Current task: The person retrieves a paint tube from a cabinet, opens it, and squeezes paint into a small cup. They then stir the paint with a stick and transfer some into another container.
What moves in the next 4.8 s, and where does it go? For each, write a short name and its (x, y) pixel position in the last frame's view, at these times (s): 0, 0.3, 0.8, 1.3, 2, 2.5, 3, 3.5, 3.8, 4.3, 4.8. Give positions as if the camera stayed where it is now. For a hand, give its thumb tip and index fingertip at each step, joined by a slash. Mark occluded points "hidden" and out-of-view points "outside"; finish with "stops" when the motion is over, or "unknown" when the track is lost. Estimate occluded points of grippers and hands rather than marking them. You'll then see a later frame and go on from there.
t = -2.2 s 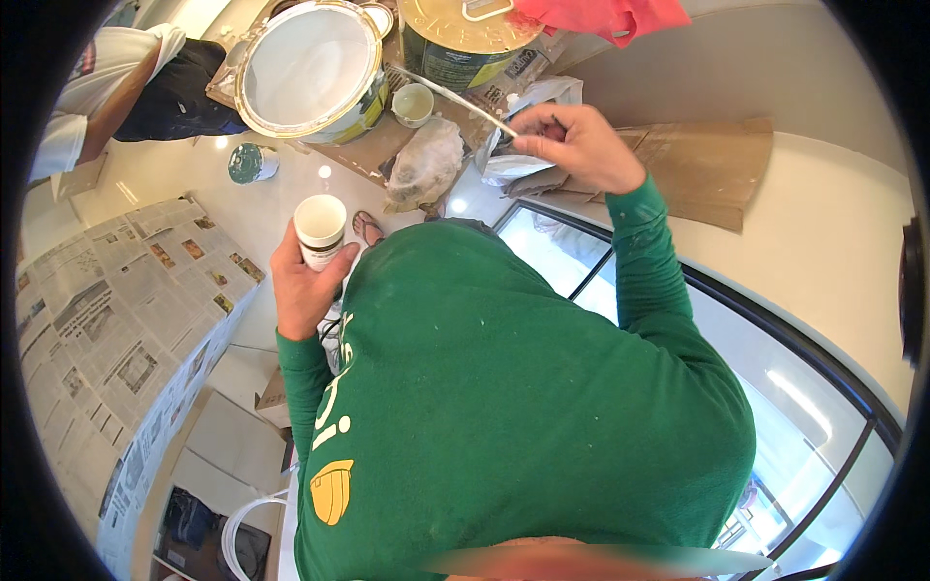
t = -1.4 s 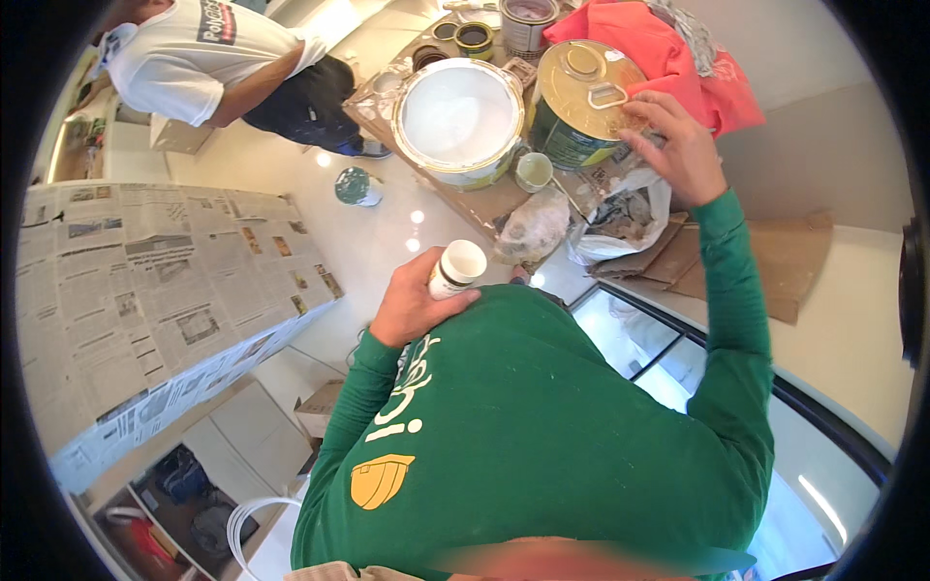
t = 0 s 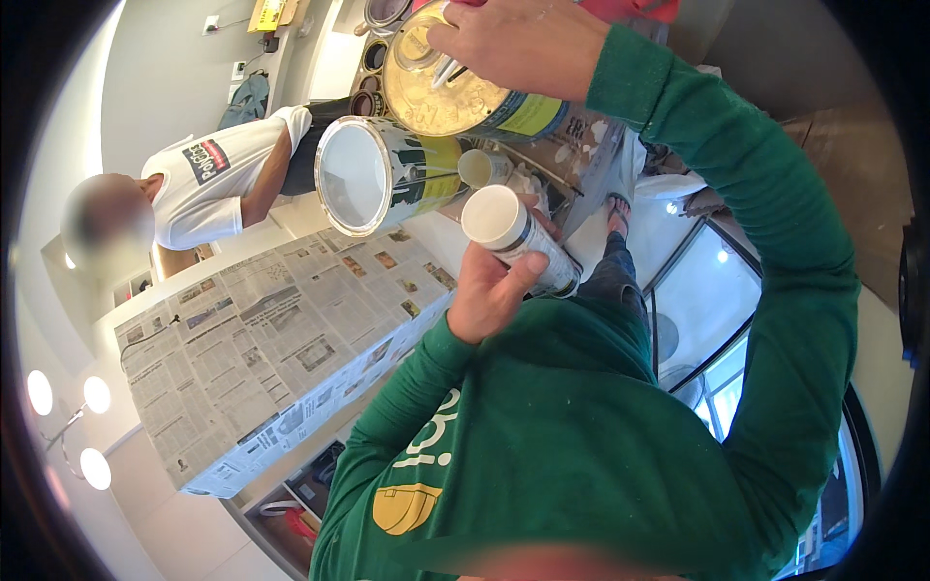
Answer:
white open-ended cartridge tube: (520, 240) (549, 214) (572, 184) (576, 196) (582, 195) (587, 220) (570, 227) (571, 225) (574, 218) (519, 239) (434, 303)
thin dark metal spatula: (456, 74) (542, 26) hidden hidden hidden outside (269, 57) hidden outside (354, 32) hidden
left hand: (542, 258)/(535, 203) (554, 212)/(556, 193) (582, 184)/(574, 162) (586, 196)/(581, 162) (592, 187)/(576, 160) (604, 221)/(587, 189) (579, 223)/(568, 194) (580, 226)/(569, 193) (589, 222)/(573, 187) (533, 251)/(513, 207) (428, 305)/(412, 269)
right hand: (477, 48)/(480, 40) (477, 49)/(466, 35) (500, 72)/(491, 44) (499, 62)/(500, 37) (480, 66)/(482, 45) (235, 10)/(294, 42) (248, 50)/(261, 64) unknown

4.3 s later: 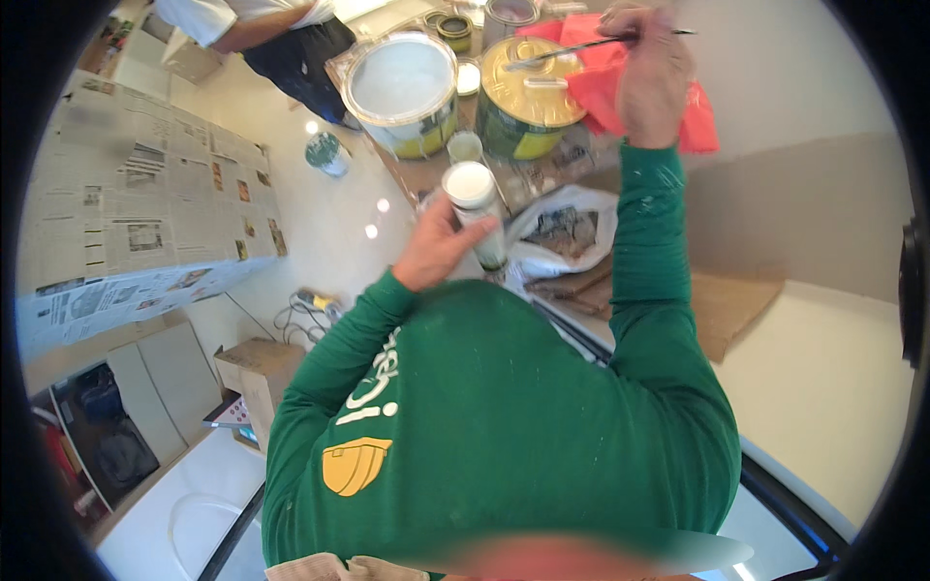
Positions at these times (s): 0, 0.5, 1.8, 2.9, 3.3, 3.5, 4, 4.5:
white open-ended cartridge tube: (478, 212) (374, 221) (449, 218) (528, 209) (536, 214) (542, 224) (545, 242) (544, 252)
large gold-topped metal can: (529, 96) (529, 96) (526, 99) (526, 110) (529, 119) (530, 125) (530, 136) (535, 148)
pale paint-coated stick: (498, 189) (495, 175) (532, 48) (524, 69) (529, 79) (534, 89) (545, 114) (548, 130)
thin dark metal spatula: (596, 45) hidden hidden (613, 117) (608, 132) (609, 142) (606, 166) (606, 185)
left hand: (490, 224)/(484, 189) (375, 218)/(369, 182) (463, 230)/(459, 189) (545, 215)/(535, 190) (557, 211)/(544, 190) (562, 216)/(549, 200) (563, 236)/(551, 218) (559, 252)/(550, 228)
right hand: (605, 27)/(601, 23) (501, 189)/(512, 186) (554, 73)/(560, 67) (534, 93)/(551, 92) (538, 111)/(552, 107) (541, 120)/(557, 120) (546, 137)/(565, 145) (548, 150)/(567, 158)

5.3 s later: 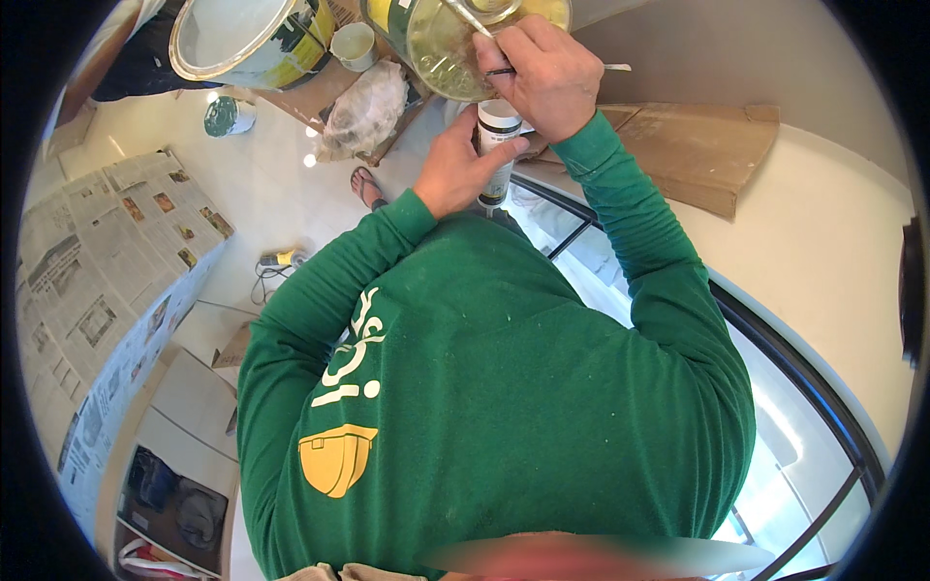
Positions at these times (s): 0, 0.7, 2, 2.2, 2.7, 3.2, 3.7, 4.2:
white open-ended cartridge tube: (497, 148) (497, 150) (499, 152) (499, 152) (497, 149) (473, 88) (310, 132) (236, 193)
large gold-topped metal can: (462, 41) (469, 49) (474, 52) (474, 52) (472, 49) outside outside outside
pale paint-coated stick: (471, 19) (479, 29) (483, 31) (484, 31) (482, 29) outside outside hidden
thin dark metal spatula: (558, 68) (560, 77) (562, 82) (562, 82) (561, 78) (540, 6) outside outside
left hand: (522, 145)/(497, 119) (522, 151)/(497, 119) (524, 154)/(498, 121) (523, 155)/(497, 120) (523, 152)/(499, 116) (505, 92)/(473, 63) (355, 146)/(322, 99) (276, 185)/(219, 154)
right hand: (475, 42)/(504, 49) (477, 53)/(507, 59) (484, 56)/(511, 63) (484, 56)/(511, 63) (480, 51)/(508, 54) outside outside unknown

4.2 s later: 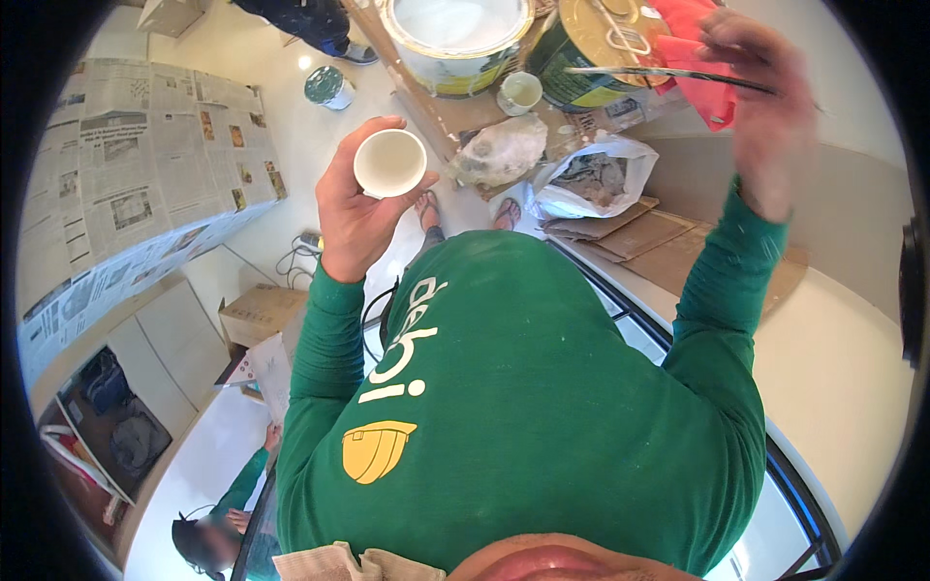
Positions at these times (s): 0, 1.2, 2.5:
white open-ended cartridge tube: (391, 166) (375, 177) (383, 177)
left hand: (430, 178)/(393, 122) (393, 190)/(371, 142) (402, 192)/(382, 147)
right hand: (780, 75)/(730, 34) (420, 193)/(417, 177) (413, 197)/(411, 183)

